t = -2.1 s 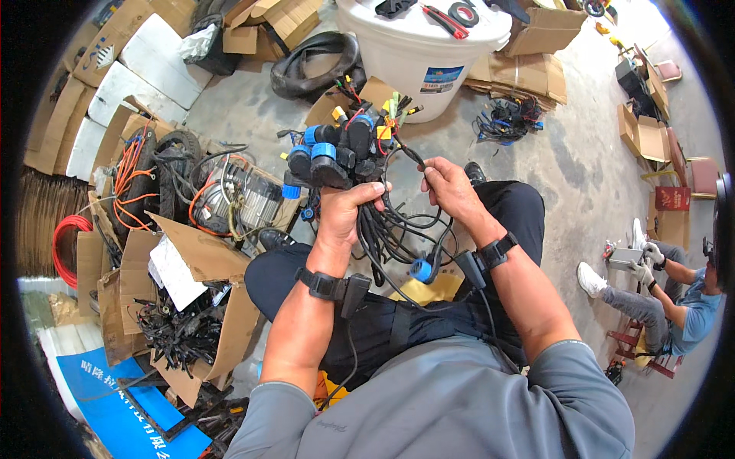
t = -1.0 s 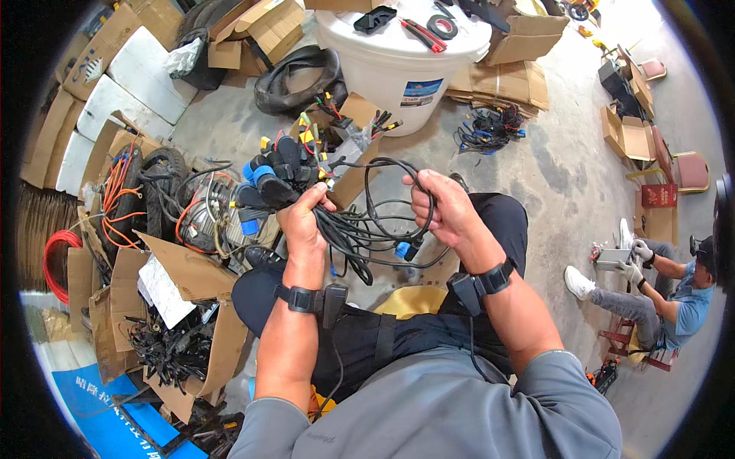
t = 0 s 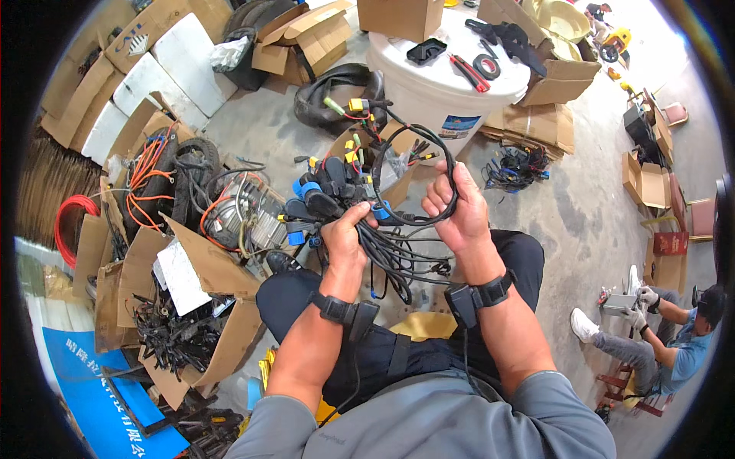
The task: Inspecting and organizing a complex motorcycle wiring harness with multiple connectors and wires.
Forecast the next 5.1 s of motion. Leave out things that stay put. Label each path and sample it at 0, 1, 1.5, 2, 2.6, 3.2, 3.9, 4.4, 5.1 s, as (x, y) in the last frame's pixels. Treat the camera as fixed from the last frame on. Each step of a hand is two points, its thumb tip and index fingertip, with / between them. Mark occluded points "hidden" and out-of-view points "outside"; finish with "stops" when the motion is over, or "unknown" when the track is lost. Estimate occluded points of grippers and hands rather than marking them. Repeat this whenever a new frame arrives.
bundle of black cables with blue and yellow connectors: (348, 207) (348, 206) (339, 204) (334, 203) (329, 198) (349, 208) (341, 208) (338, 204) (358, 207)
black cable with blue plug and yellow connector: (413, 172) (410, 219) (405, 216) (395, 223) (406, 225) (424, 204) (448, 209) (495, 196) (390, 217)
left hand: (364, 204)/(369, 204) (374, 208)/(369, 201) (362, 206)/(365, 206) (358, 206)/(354, 196) (352, 201)/(348, 193) (366, 214)/(370, 213) (361, 206)/(364, 207) (362, 208)/(361, 207) (389, 214)/(386, 209)
right hand: (464, 166)/(441, 165) (424, 219)/(418, 206) (417, 215)/(413, 194) (407, 225)/(409, 212) (436, 248)/(420, 219) (439, 212)/(439, 189) (486, 225)/(468, 205) (510, 177)/(495, 153) (396, 208)/(397, 223)

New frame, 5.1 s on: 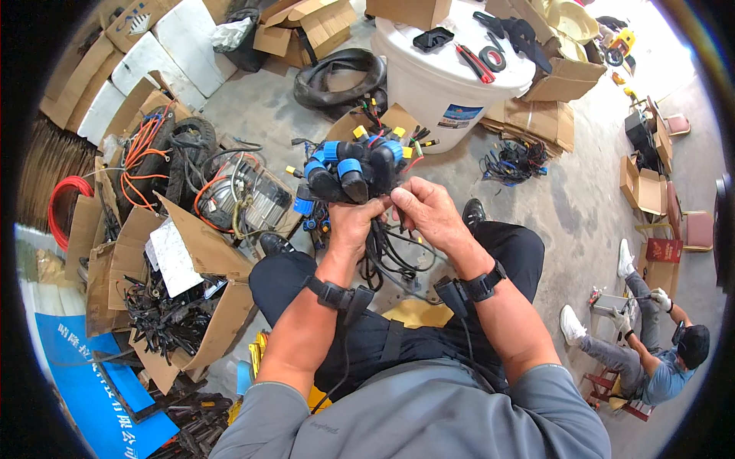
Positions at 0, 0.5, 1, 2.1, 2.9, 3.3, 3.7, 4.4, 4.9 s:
bundle of black cables with blue and yellow connectors: (356, 189) (356, 190) (360, 190) (338, 192) (337, 187) (346, 188) (351, 194) (349, 189) (336, 185)
black cable with blue plug and yellow connector: (388, 201) (384, 201) (383, 203) (398, 217) (452, 173) (432, 219) (387, 201) (378, 191) hidden
left hand: (387, 198)/(384, 193) (384, 202)/(383, 191) (386, 207)/(386, 188) (365, 205)/(360, 189) (369, 202)/(362, 189) (374, 206)/(370, 193) (384, 206)/(386, 195) (379, 207)/(374, 183) (357, 195)/(355, 179)
right hand: (395, 191)/(395, 207) (386, 191)/(396, 201) (390, 193)/(395, 200) (413, 226)/(407, 216) (488, 195)/(483, 177) (435, 194)/(430, 195) (392, 187)/(393, 186) (372, 190)/(379, 183) (385, 236)/(394, 184)

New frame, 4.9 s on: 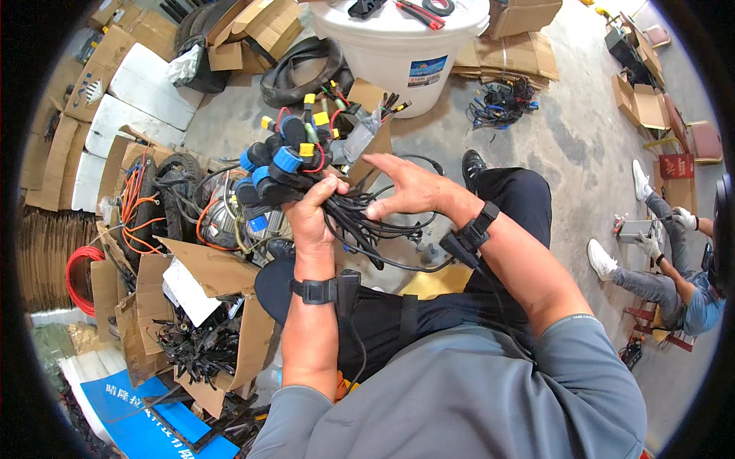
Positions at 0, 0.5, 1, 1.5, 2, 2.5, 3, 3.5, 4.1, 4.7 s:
bundle of black cables with blue and yellow connectors: (308, 180) (289, 202) (283, 197) (308, 192) (325, 195) (339, 195) (340, 199) (372, 196) (390, 182) (344, 181)
thin black cable with small blue plug: hidden hidden hidden hidden hidden hidden (506, 217) (506, 217) (517, 199) (461, 133)
left hand: (331, 183)/(325, 169) (277, 179)/(292, 187) (288, 178)/(299, 184) (320, 186)/(331, 181) (334, 212)/(348, 186) (365, 209)/(369, 200) (357, 204)/(352, 189) (389, 210)/(378, 195) (406, 202)/(398, 191) (370, 185)/(366, 174)
right hand: (372, 216)/(371, 160) (402, 256)/(398, 232) (385, 248)/(381, 177) (362, 238)/(345, 204) (370, 246)/(368, 233) (373, 256)/(366, 241) (496, 138)/(489, 133) (501, 242)/(507, 232) (524, 199)/(522, 201) (491, 117)/(477, 119)

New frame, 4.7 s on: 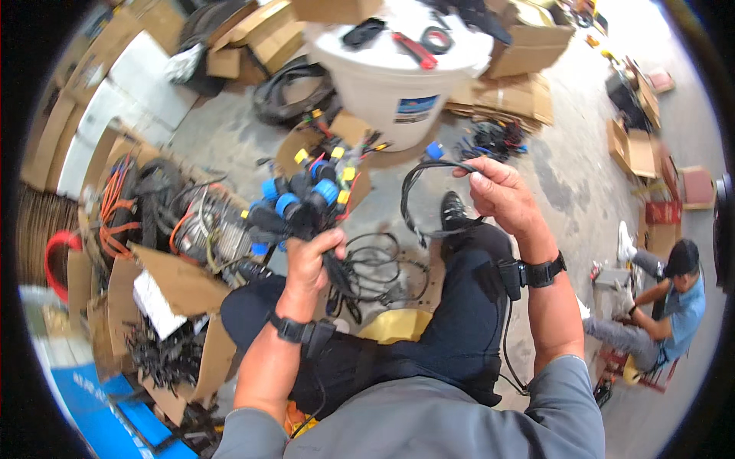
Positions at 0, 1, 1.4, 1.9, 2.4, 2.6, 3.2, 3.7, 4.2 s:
bundle of black cables with blue and yellow connectors: (312, 224) (229, 215) (254, 209) (250, 226) (269, 229) (263, 230) (262, 227) (262, 225) (242, 233)
thin black cable with small blue plug: (436, 193) (284, 199) (306, 212) (296, 218) (318, 233) (317, 231) (309, 220) (311, 211) (294, 213)
left hand: (338, 231)/(336, 218) (249, 212)/(257, 210) (277, 205)/(280, 205) (275, 224)/(278, 222) (300, 232)/(295, 221) (295, 231)/(290, 222) (290, 227)/(290, 224) (291, 227)/(289, 223) (261, 224)/(263, 219)
right hand: (473, 175)/(458, 174) (321, 199)/(318, 176) (327, 223)/(321, 212) (320, 217)/(314, 214) (302, 216)/(305, 231) (302, 209)/(305, 221) (313, 226)/(311, 220) (317, 245)/(311, 234) (323, 211)/(308, 202)

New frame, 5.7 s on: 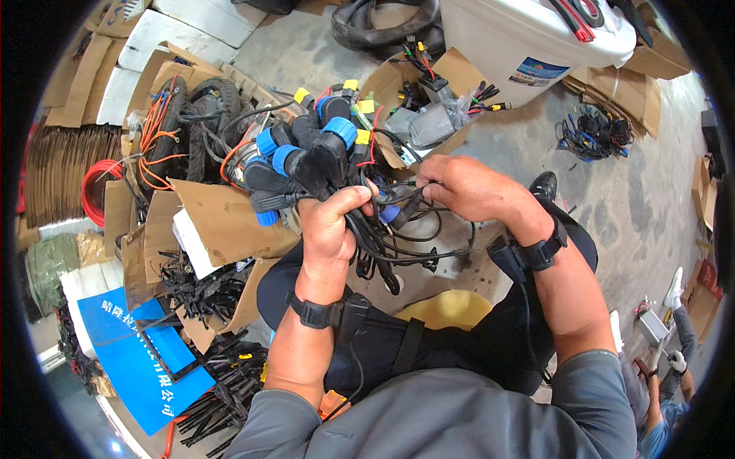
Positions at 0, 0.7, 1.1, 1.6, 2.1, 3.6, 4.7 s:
bundle of black cables with blue and yellow connectors: (327, 178) (338, 177) (336, 175) (314, 172) (302, 178) (344, 177) (317, 175)
thin black cable with small blue plug: (402, 197) (415, 159) (422, 153) (411, 145) (398, 147) (474, 137) (420, 161)
left hand: (361, 191)/(366, 184) (369, 181)/(374, 173) (366, 186)/(372, 180) (343, 176)/(346, 168) (328, 173)/(330, 169) (376, 191)/(378, 185) (344, 191)/(355, 184)
right hand: (430, 195)/(427, 185) (422, 150)/(423, 124) (429, 141)/(428, 112) (448, 143)/(442, 124) (462, 155)/(452, 144) (568, 71)/(542, 62) (462, 163)/(468, 157)

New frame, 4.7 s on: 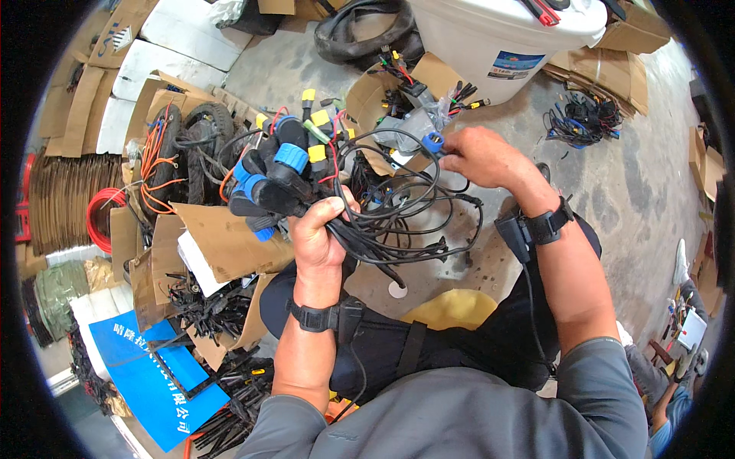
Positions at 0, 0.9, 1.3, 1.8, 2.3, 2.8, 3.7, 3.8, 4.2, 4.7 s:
bundle of black cables with blue and yellow connectors: (304, 189) (325, 189) (329, 186) (327, 188) (339, 184) (323, 188) (345, 182) (344, 176) (332, 174) (344, 180)
thin black cable with small blue plug: (404, 166) (413, 163) (453, 147) (473, 141) (476, 143) (518, 134) (399, 198) (394, 194) (404, 169) (426, 147)
left hand: (331, 202)/(342, 194) (351, 196)/(354, 190) (352, 197)/(355, 190) (351, 195)/(350, 180) (367, 199)/(366, 186) (349, 193)/(349, 188) (380, 190)/(381, 173) (375, 188)/(378, 174) (360, 178)/(364, 175) (376, 176)/(378, 174)
right hand: (445, 164)/(451, 157) (416, 147)/(418, 133) (548, 55)/(522, 54) (611, 70)/(589, 58) (548, 68)/(535, 67) (520, 92)/(513, 80) (402, 184)/(393, 171) (403, 182)/(392, 167) (417, 157)/(407, 150) (441, 136)/(427, 108)

